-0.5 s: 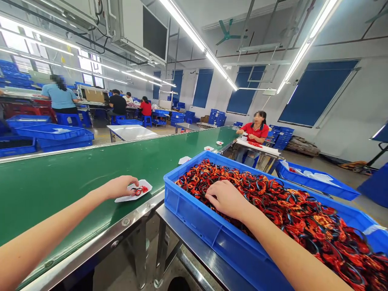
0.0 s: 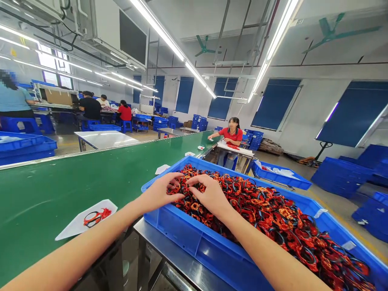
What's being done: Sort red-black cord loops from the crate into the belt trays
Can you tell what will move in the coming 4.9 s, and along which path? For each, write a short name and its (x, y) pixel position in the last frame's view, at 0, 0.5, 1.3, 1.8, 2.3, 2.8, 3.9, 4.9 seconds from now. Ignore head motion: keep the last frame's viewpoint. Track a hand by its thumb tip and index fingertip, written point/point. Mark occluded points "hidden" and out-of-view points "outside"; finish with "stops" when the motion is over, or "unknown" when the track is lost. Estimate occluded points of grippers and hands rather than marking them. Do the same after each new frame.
red-black cord loop: (183, 185) (185, 183) (183, 184) (186, 183) (184, 182) (183, 189) (100, 212) (100, 212)
left hand: (184, 195)/(185, 177) (186, 192)/(189, 179) (186, 192)/(188, 178) (184, 183)/(184, 186) (182, 183)/(183, 185) (186, 189)/(184, 194) (136, 181)/(137, 179) (189, 194)/(187, 191)
right hand: (191, 187)/(186, 184) (191, 188)/(189, 174) (189, 190)/(184, 179) (190, 192)/(185, 178) (189, 189)/(186, 177) (187, 187)/(186, 179) (187, 193)/(183, 183) (191, 183)/(187, 182)

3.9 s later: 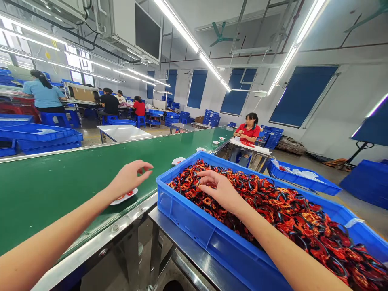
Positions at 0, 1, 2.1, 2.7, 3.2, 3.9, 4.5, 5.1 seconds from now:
red-black cord loop: hidden (199, 180) (173, 156) (150, 174) (146, 177) (135, 185) stops
left hand: (151, 172)/(152, 170) (203, 187)/(200, 184) (168, 152)/(177, 164) (155, 173)/(151, 174) (172, 164)/(173, 160) (198, 188)/(199, 176) (196, 186)/(196, 174) (197, 192)/(199, 183)
right hand: (201, 186)/(197, 176) (205, 176)/(200, 175) (199, 185)/(198, 190) (195, 197)/(195, 208) (201, 179)/(197, 182) (203, 180)/(201, 176) (201, 179)/(199, 177) (198, 181)/(194, 180)

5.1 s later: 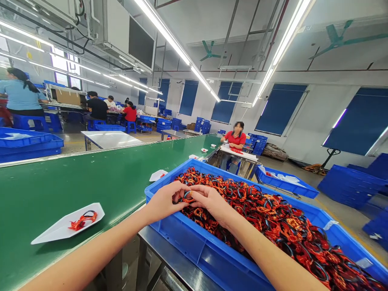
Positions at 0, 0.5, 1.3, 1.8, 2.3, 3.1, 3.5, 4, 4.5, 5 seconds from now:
red-black cord loop: (187, 196) (179, 186) (141, 183) (89, 211) stops
left hand: (188, 203)/(190, 193) (179, 188)/(175, 190) (145, 181)/(145, 181) (191, 197)/(195, 184) (195, 198)/(195, 183) (191, 201)/(196, 185) (194, 202)/(196, 183) (195, 201)/(195, 189) (195, 196)/(190, 192) (189, 188)/(187, 193)
right hand: (189, 192)/(185, 190) (191, 190)/(188, 186) (196, 201)/(192, 202) (196, 192)/(191, 190) (195, 189)/(192, 187) (197, 191)/(193, 186) (199, 187)/(196, 184) (200, 190)/(195, 184) (198, 190)/(194, 184) (197, 189)/(193, 181)

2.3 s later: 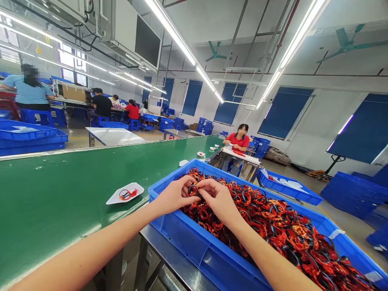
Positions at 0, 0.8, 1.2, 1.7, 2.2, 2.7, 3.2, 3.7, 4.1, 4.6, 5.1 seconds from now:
red-black cord loop: (193, 190) (193, 193) (199, 192) (198, 192) (197, 190) (195, 187) (196, 186) (194, 188) (195, 188) (159, 167) (129, 195)
left hand: (200, 200)/(199, 184) (195, 202)/(201, 186) (198, 204)/(201, 184) (199, 203)/(199, 190) (200, 198)/(194, 192) (194, 189)/(191, 193) (192, 185)/(192, 190) (193, 189)/(193, 191) (191, 187)/(194, 190) (156, 167)/(158, 165) (127, 192)/(128, 193)
right hand: (200, 190)/(196, 188) (201, 192)/(197, 187) (203, 188)/(201, 185) (204, 191)/(199, 185) (203, 191)/(198, 185) (201, 191)/(198, 182) (201, 192)/(197, 179) (197, 191)/(196, 182) (196, 194)/(195, 182) (196, 204)/(189, 195) (195, 208)/(189, 209)

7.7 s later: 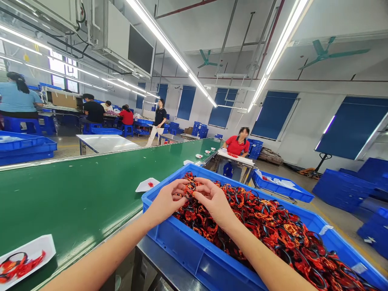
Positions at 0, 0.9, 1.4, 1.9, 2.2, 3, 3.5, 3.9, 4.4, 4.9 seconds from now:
red-black cord loop: (190, 188) (188, 189) (182, 192) (112, 204) (106, 208) (52, 243) (52, 243) (52, 243) (52, 243) hidden
left hand: (188, 198)/(191, 184) (189, 199)/(188, 184) (185, 198)/(183, 183) (117, 205)/(115, 203) (137, 190)/(137, 187) (187, 198)/(181, 197) (186, 205)/(187, 191) (187, 204)/(188, 192) (189, 204)/(190, 200) (189, 200)/(188, 210)
right hand: (194, 192)/(193, 180) (198, 194)/(194, 178) (193, 215)/(186, 210) (191, 200)/(186, 197) (191, 197)/(187, 194) (193, 189)/(189, 195) (190, 193)/(189, 199) (193, 190)/(193, 202) (196, 187)/(191, 197) (195, 188)/(189, 197)

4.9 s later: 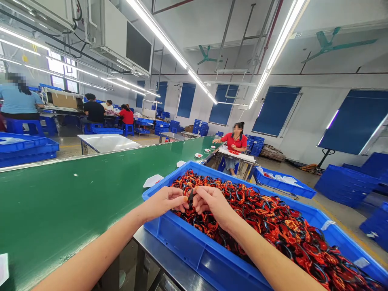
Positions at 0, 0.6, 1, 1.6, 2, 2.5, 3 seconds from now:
red-black cord loop: (190, 198) (142, 178) (135, 193) stops
left hand: (189, 198)/(189, 206) (146, 182)/(141, 182) (146, 176)/(145, 176) (187, 199)/(191, 187) (186, 196)/(189, 188) (183, 193)/(189, 193) (184, 190)/(186, 190)
right hand: (195, 185)/(190, 194) (191, 210)/(181, 206) (194, 202)/(187, 193) (194, 192)/(191, 188) (195, 188)/(191, 187) (188, 195)/(188, 194) (192, 189)/(194, 196)

